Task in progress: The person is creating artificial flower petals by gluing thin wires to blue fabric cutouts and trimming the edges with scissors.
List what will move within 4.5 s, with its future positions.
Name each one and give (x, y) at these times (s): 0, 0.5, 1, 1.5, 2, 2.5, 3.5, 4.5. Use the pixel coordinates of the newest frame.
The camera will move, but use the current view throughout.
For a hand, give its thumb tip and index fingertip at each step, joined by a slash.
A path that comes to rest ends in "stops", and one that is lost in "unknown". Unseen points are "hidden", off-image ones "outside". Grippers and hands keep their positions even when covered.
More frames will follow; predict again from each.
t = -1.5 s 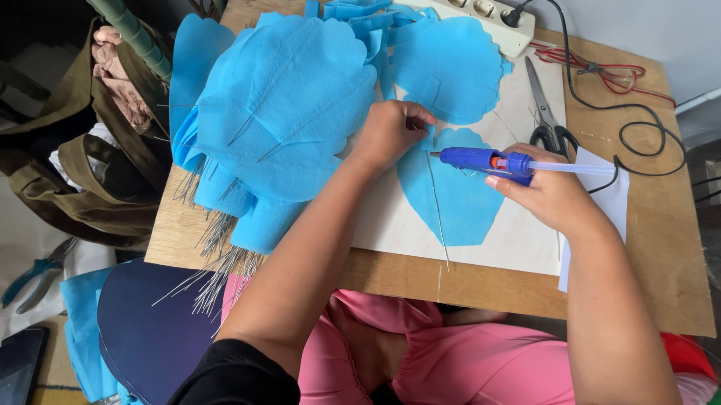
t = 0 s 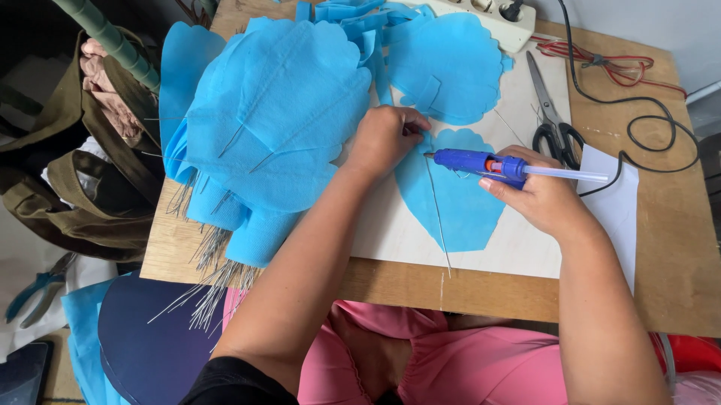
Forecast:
blue hot glue gun: (481, 165) (485, 166) (492, 166) (489, 174) (491, 179) (495, 182) (485, 182) (488, 176)
right hand: (486, 186)/(493, 172) (490, 188)/(493, 173) (491, 189)/(498, 176) (489, 193)/(493, 179) (490, 199)/(495, 182) (493, 202)/(496, 186) (484, 202)/(492, 188) (488, 197)/(496, 188)

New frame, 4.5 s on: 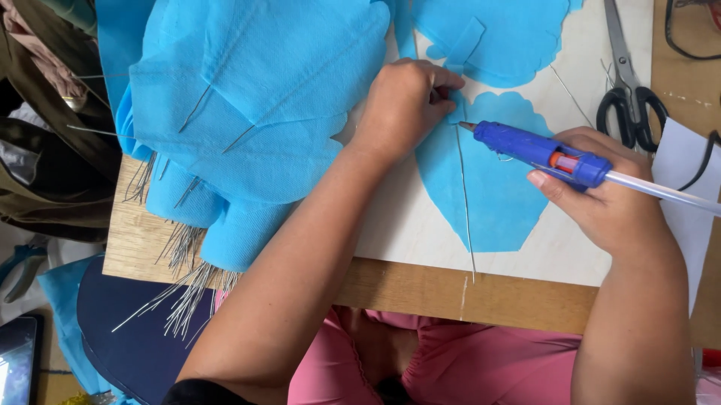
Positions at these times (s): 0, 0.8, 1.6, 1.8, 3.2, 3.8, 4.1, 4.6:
blue hot glue gun: (539, 152) (541, 148) (554, 147) (542, 149) (547, 151) (541, 157) (544, 157) (550, 161)
right hand: (533, 181)/(548, 170) (538, 177)/(548, 169) (550, 175)/(560, 163) (541, 179)/(556, 177) (543, 181)/(558, 178) (541, 189)/(558, 190) (543, 188)/(563, 193) (549, 192)/(566, 193)

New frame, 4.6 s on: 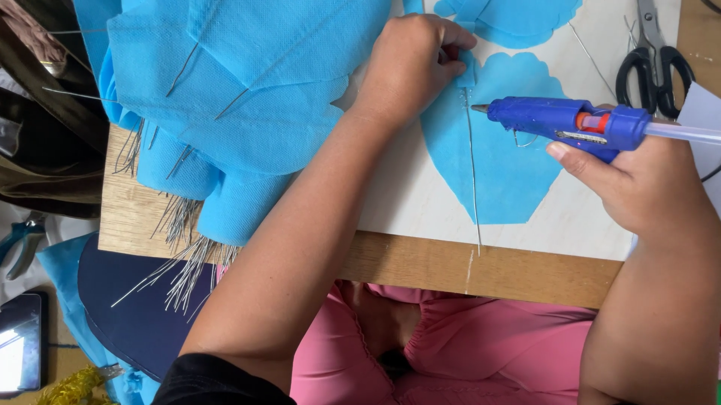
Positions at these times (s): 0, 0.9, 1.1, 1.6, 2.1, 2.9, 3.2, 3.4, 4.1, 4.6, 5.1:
blue hot glue gun: (566, 120) (564, 129) (553, 130) (575, 121) (572, 118) (560, 120) (566, 119) (574, 117) (570, 126) (556, 130) (573, 130)
right hand: (563, 155)/(581, 155) (562, 163)/(577, 158) (553, 165)/(566, 157) (570, 156)/(583, 139) (569, 155)/(575, 139) (561, 156)/(571, 146) (566, 156)/(572, 141) (571, 152)/(579, 137) (571, 160)/(581, 151) (558, 166)/(567, 151) (571, 164)/(582, 156)

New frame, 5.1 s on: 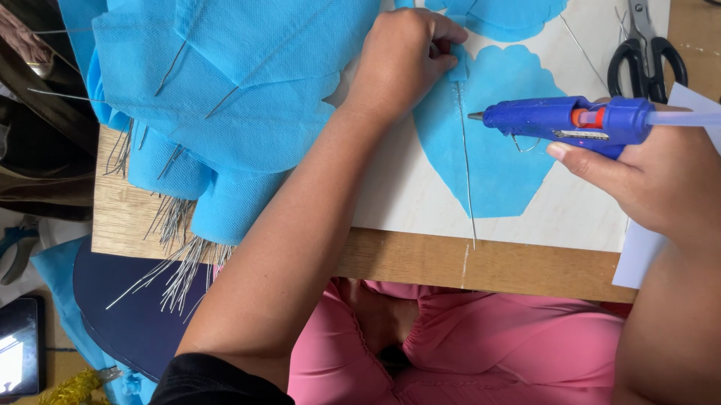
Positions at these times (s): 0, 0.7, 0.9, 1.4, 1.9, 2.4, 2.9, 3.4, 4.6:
blue hot glue gun: (566, 120) (587, 123) (528, 174) outside (681, 226) outside (703, 203) outside outside
white paper sheet: (674, 186) (674, 186) (674, 186) (674, 186) (684, 199) outside (720, 179) stops
narrow blue fabric strip: (457, 61) (457, 61) (458, 60) (457, 44) (471, 44) (477, 44) (464, 38) (456, 30) (471, 100)
left hand: (447, 60)/(458, 30) (446, 60)/(458, 29) (443, 63)/(455, 32) (437, 60)/(455, 25) (446, 55)/(466, 20) (449, 56)/(467, 22) (438, 53)/(465, 11) (439, 45)/outside (427, 45)/(452, 42)
right hand: (564, 155)/(576, 148) (574, 152)/(598, 131) (525, 186)/(561, 161) outside (612, 241)/(668, 243) (703, 216)/outside (715, 243)/outside (466, 42)/outside (488, 136)/(505, 62)

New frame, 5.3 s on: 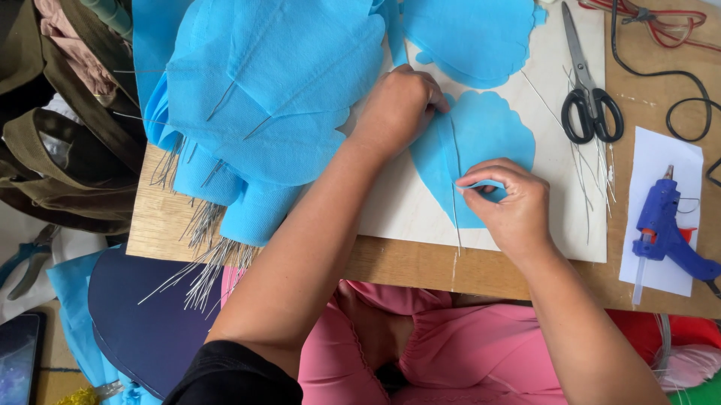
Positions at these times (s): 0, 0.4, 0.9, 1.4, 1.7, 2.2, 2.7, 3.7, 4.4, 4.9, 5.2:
narrow blue fabric strip: (453, 152) (451, 153) (448, 164) (445, 174) (446, 164) stops
left hand: (421, 111)/(438, 110) (429, 113)/(436, 113) (432, 119)/(437, 112) (422, 108)/(448, 79) (425, 111)/(446, 82) (421, 102)/(446, 81) (418, 102)/(445, 81) (415, 103)/(446, 83) (414, 102)/(444, 83) stops
right hand: (465, 193)/(464, 188) (462, 194)/(459, 189) (459, 200)/(454, 192) (442, 150)/(440, 116) (423, 175)/(442, 119) (417, 184)/(447, 122) (414, 190)/(443, 123) (422, 191)/(450, 123) (426, 169)/(451, 107) (414, 184)/(448, 128) (406, 180)/(436, 121)

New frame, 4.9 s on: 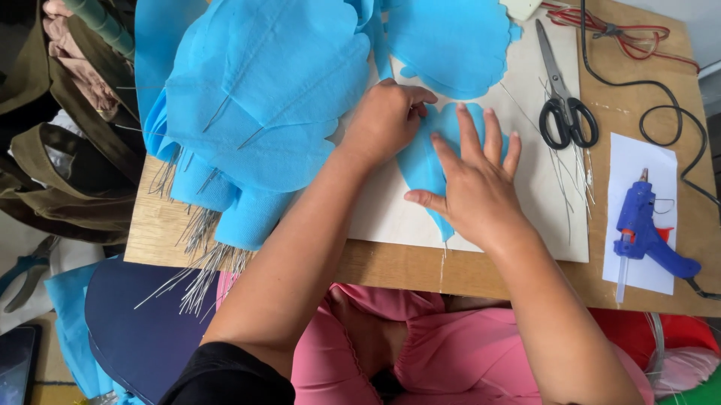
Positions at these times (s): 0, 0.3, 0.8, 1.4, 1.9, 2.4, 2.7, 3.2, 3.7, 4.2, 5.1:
left hand: (407, 116)/(431, 100) (406, 116)/(430, 102) (422, 136)/(432, 107) (403, 95)/(427, 82) (411, 107)/(428, 110) (408, 99)/(416, 97) (399, 103)/(417, 104) (395, 91)/(414, 89) (433, 137)/(446, 116) (429, 166)/(435, 152) (428, 170)/(435, 156)
right hand: (407, 194)/(438, 141) (399, 190)/(427, 134) (413, 219)/(441, 156) (421, 223)/(457, 152) (415, 232)/(456, 160) (407, 186)/(437, 124) (399, 182)/(427, 129) (445, 176)/(476, 113) (477, 214)/(474, 210) (447, 253)/(447, 226) (438, 260)/(450, 233)

